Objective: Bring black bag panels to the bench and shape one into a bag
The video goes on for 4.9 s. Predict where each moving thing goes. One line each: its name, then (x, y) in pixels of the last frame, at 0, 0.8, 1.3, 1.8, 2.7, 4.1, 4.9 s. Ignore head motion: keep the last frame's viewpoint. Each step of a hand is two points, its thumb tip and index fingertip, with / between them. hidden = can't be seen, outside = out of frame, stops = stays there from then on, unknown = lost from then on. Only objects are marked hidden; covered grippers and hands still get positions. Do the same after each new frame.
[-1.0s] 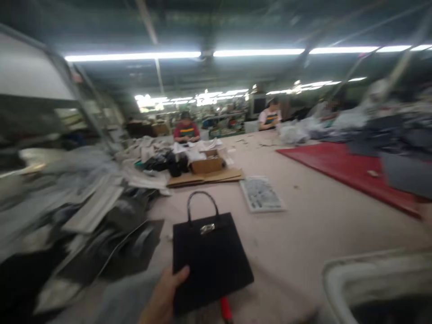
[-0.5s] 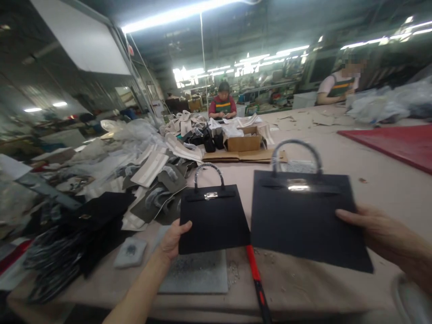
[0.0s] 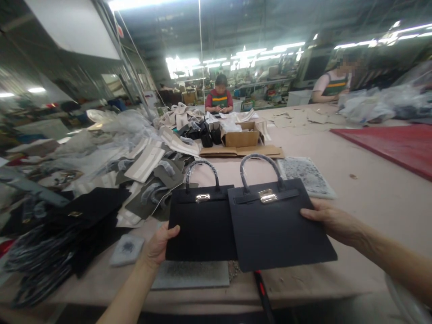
black bag panel with handle and clasp: (201, 225) (203, 219) (204, 201) (202, 204) (204, 212) (200, 212) (208, 214)
dark navy bag panel with handle and clasp: (280, 225) (263, 218) (265, 232) (271, 224) (282, 211) (287, 206) (287, 213)
left hand: (182, 227)/(187, 218) (196, 220)/(201, 213) (195, 205)/(198, 201) (180, 207)/(185, 202) (180, 212)/(186, 206) (182, 212)/(182, 202) (184, 213)/(189, 206)
right hand: (296, 214)/(287, 208) (278, 209)/(274, 204) (278, 214)/(273, 215) unknown

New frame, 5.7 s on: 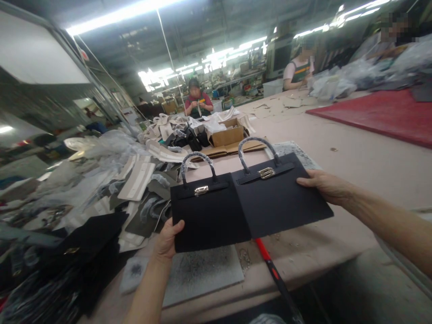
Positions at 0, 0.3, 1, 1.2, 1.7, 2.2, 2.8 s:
black bag panel with handle and clasp: (208, 214) (207, 214) (205, 217) (204, 216) (210, 214) (210, 204) (215, 210)
dark navy bag panel with handle and clasp: (279, 195) (278, 196) (281, 196) (281, 198) (277, 203) (272, 210) (270, 196)
left hand: (185, 221)/(187, 213) (185, 221)/(187, 213) (183, 222)/(186, 216) (184, 222)/(187, 215) (197, 218)/(203, 209) (207, 209)/(210, 200) (217, 212)/(215, 202)
right hand: (294, 182)/(289, 179) (294, 182)/(289, 179) (294, 182)/(293, 181) (294, 183)/(292, 183) (287, 188)/(283, 183) (283, 190)/(278, 191) (285, 183)/(282, 179)

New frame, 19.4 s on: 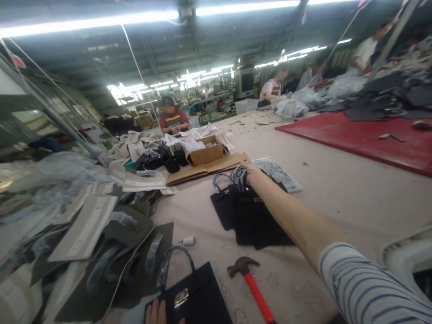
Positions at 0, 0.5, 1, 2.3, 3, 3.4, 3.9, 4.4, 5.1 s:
black bag panel with handle and clasp: (197, 300) (197, 300) (197, 300) (197, 300) (197, 300) (197, 300) outside outside outside

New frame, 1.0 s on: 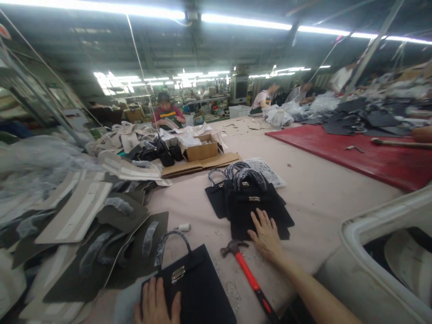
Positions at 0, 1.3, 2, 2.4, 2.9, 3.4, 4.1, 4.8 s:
black bag panel with handle and clasp: (190, 290) (190, 290) (190, 290) (190, 290) (192, 302) (195, 304) outside outside
left hand: (170, 291)/(159, 278) (172, 288)/(160, 274) (170, 292)/(159, 275) (167, 302)/(157, 280) (152, 306)/(136, 298) (145, 310)/(136, 299) outside/(143, 306) outside/(150, 309)
right hand: (252, 227)/(251, 212) (249, 225)/(250, 212) (195, 297)/(186, 274) (197, 294)/(188, 274) (196, 265)/(201, 245) (202, 261)/(203, 246) (202, 271)/(204, 268) (205, 282)/(202, 270)

